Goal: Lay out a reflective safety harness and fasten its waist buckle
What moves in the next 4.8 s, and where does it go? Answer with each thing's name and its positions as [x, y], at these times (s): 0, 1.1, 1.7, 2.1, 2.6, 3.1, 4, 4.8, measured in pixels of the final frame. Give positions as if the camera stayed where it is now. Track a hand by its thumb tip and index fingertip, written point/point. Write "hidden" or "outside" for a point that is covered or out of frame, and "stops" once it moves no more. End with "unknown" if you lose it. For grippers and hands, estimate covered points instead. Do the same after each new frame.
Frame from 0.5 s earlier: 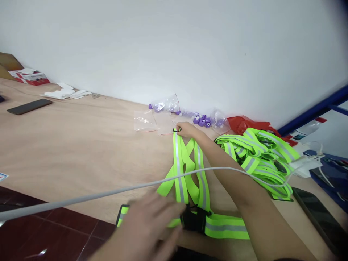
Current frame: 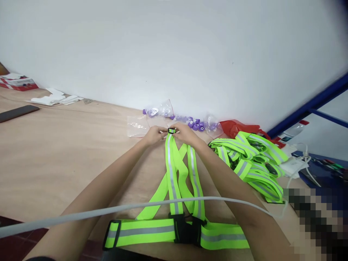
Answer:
left hand: [168, 133]/[171, 132] [168, 131]/[165, 131] outside/[210, 241] [195, 254]/[208, 243] [197, 254]/[209, 243] [195, 254]/[210, 246] outside/[212, 250] outside/[212, 233]
right hand: [173, 134]/[167, 129] [172, 138]/[167, 135] [171, 135]/[167, 131] [163, 130]/[164, 127] [164, 137]/[165, 133] [162, 132]/[163, 131] [168, 128]/[168, 127] [183, 140]/[183, 139]

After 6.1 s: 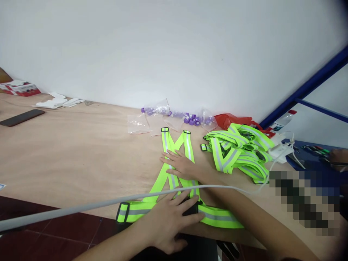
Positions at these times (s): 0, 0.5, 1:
right hand: [166, 171]/[159, 159] [161, 156]/[159, 145] [161, 148]/[160, 139]

